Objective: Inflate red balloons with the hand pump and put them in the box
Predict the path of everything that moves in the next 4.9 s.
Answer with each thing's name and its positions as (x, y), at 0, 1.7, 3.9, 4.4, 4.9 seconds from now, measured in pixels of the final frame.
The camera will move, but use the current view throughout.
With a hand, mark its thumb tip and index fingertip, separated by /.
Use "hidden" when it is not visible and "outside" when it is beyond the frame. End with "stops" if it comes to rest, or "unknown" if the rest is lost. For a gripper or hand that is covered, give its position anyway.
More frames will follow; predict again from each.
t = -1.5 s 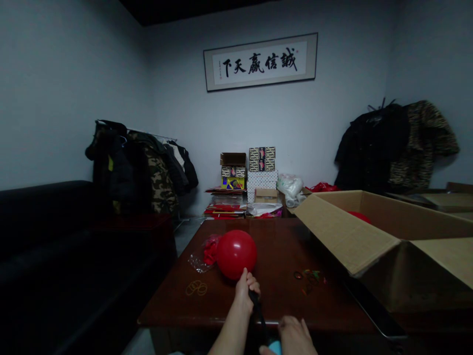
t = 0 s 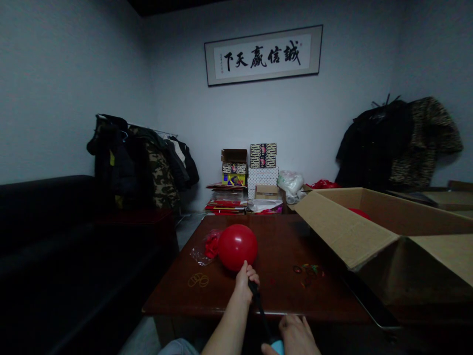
blue and black hand pump: (271, 336) (273, 334) (261, 325) (263, 331) (266, 334)
left hand: (247, 261)/(247, 271) (249, 259)/(247, 270) (248, 270)/(250, 280) (247, 267)/(249, 277) (247, 266)/(249, 276)
right hand: (272, 345)/(277, 335) (272, 340)/(278, 325) (256, 327)/(265, 318) unknown

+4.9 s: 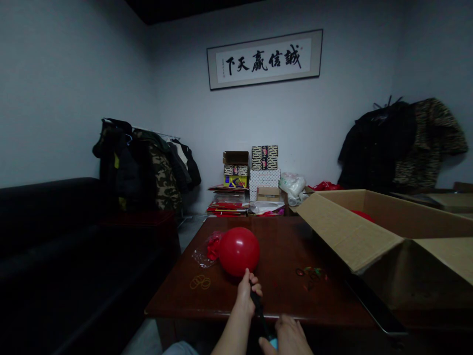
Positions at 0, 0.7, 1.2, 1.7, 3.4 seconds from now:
blue and black hand pump: (268, 336) (265, 327) (264, 331) (270, 333) (276, 339)
right hand: (265, 334)/(274, 323) (257, 318)/(264, 314) unknown

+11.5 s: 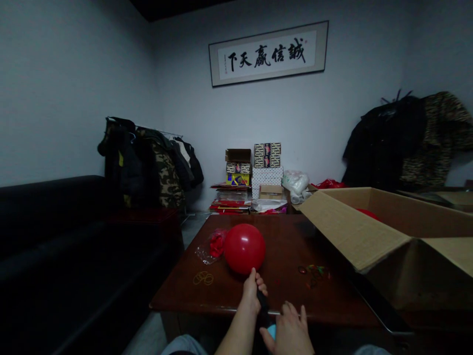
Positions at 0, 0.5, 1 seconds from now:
blue and black hand pump: (271, 328) (271, 330) (275, 337)
left hand: (255, 268)/(257, 278) (251, 260)/(252, 268) (254, 265)/(255, 276)

